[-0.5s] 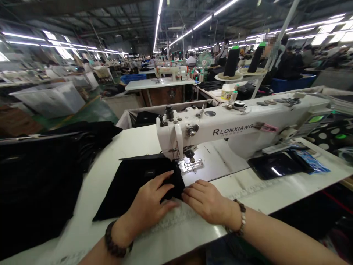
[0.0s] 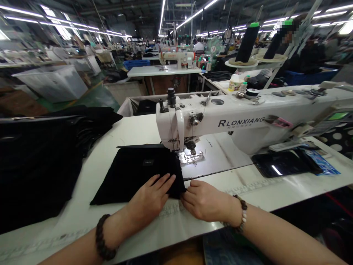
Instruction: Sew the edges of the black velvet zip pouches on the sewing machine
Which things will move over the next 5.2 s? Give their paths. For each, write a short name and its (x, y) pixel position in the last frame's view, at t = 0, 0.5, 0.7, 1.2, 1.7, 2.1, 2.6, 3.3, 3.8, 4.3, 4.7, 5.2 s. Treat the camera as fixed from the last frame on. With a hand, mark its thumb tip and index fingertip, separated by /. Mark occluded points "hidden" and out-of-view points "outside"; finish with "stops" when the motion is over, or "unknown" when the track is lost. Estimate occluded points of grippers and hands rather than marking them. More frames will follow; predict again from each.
black velvet zip pouch: (141, 172) (143, 170) (142, 171) (143, 172) (143, 172) (141, 172) (142, 173) (142, 173) (140, 171) (142, 156) (142, 147) (140, 145)
left hand: (166, 191)/(167, 193) (160, 195)/(165, 193) (168, 186)/(180, 172) (175, 196)/(180, 192) (176, 198)/(182, 194) (177, 195)/(183, 193) (178, 198)/(183, 195) (178, 198)/(183, 195) (175, 198)/(182, 195) (172, 177)/(177, 174) (172, 164)/(175, 162) (172, 159)/(174, 160)
right hand: (184, 203)/(188, 204) (187, 204)/(187, 202) (188, 205)/(186, 202) (194, 207)/(187, 203) (189, 210)/(186, 206) (189, 210)/(185, 206) (189, 210)/(185, 205) (195, 213)/(191, 208) (192, 209)/(184, 198) (185, 185)/(181, 178) (180, 173)/(179, 168) (180, 173)/(180, 169)

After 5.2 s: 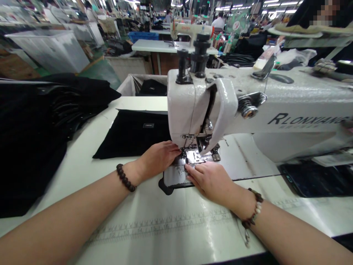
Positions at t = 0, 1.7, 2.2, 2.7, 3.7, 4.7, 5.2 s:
black velvet zip pouch: (139, 133) (180, 165) (186, 175) (157, 251) outside (154, 264) outside
right hand: (187, 175)/(187, 168) (209, 202)/(206, 189) (268, 235)/(253, 243) outside outside outside outside

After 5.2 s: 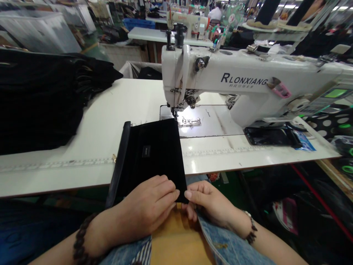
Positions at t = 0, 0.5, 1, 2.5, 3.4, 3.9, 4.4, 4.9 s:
black velvet zip pouch: (150, 158) (150, 154) (152, 143) (149, 102) (144, 102) (138, 144) (138, 138) (140, 135)
left hand: (174, 199)/(177, 198) (168, 204)/(182, 195) (173, 183)/(177, 182) (168, 124)/(170, 125) unknown
right hand: (183, 193)/(189, 208) (196, 201)/(186, 198) (186, 176)/(186, 185) (178, 129)/(176, 129) (178, 131)/(177, 131) (180, 167)/(176, 147) (188, 156)/(174, 151) (181, 149)/(175, 148)

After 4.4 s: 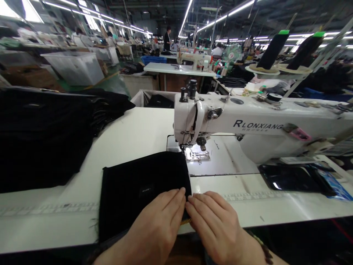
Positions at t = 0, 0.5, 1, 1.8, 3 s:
black velvet zip pouch: (145, 188) (146, 174) (148, 157) (149, 154) (148, 145)
metal swing-away seam guide: (198, 156) (198, 156) (198, 156) (208, 162) hidden
left hand: (174, 216)/(186, 201) (175, 198)/(183, 189) (175, 173)/(182, 168) (173, 177)/(181, 170) (174, 164)/(182, 158)
right hand: (202, 221)/(185, 207) (191, 196)/(183, 193) (186, 170)/(183, 171) (193, 169)/(197, 171) (186, 164)/(187, 157)

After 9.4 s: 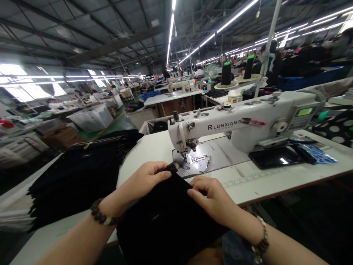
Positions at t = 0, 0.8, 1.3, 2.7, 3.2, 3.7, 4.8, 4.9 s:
black velvet zip pouch: (164, 219) (161, 208) (160, 207) (170, 183) (169, 183) (164, 182) hidden hidden
right hand: (190, 191)/(201, 202) (190, 192)/(181, 196) (188, 206)/(187, 208) (190, 174)/(190, 176) (190, 177)/(188, 178) (189, 176)/(188, 179) (207, 171)/(205, 164) (203, 169)/(202, 164)

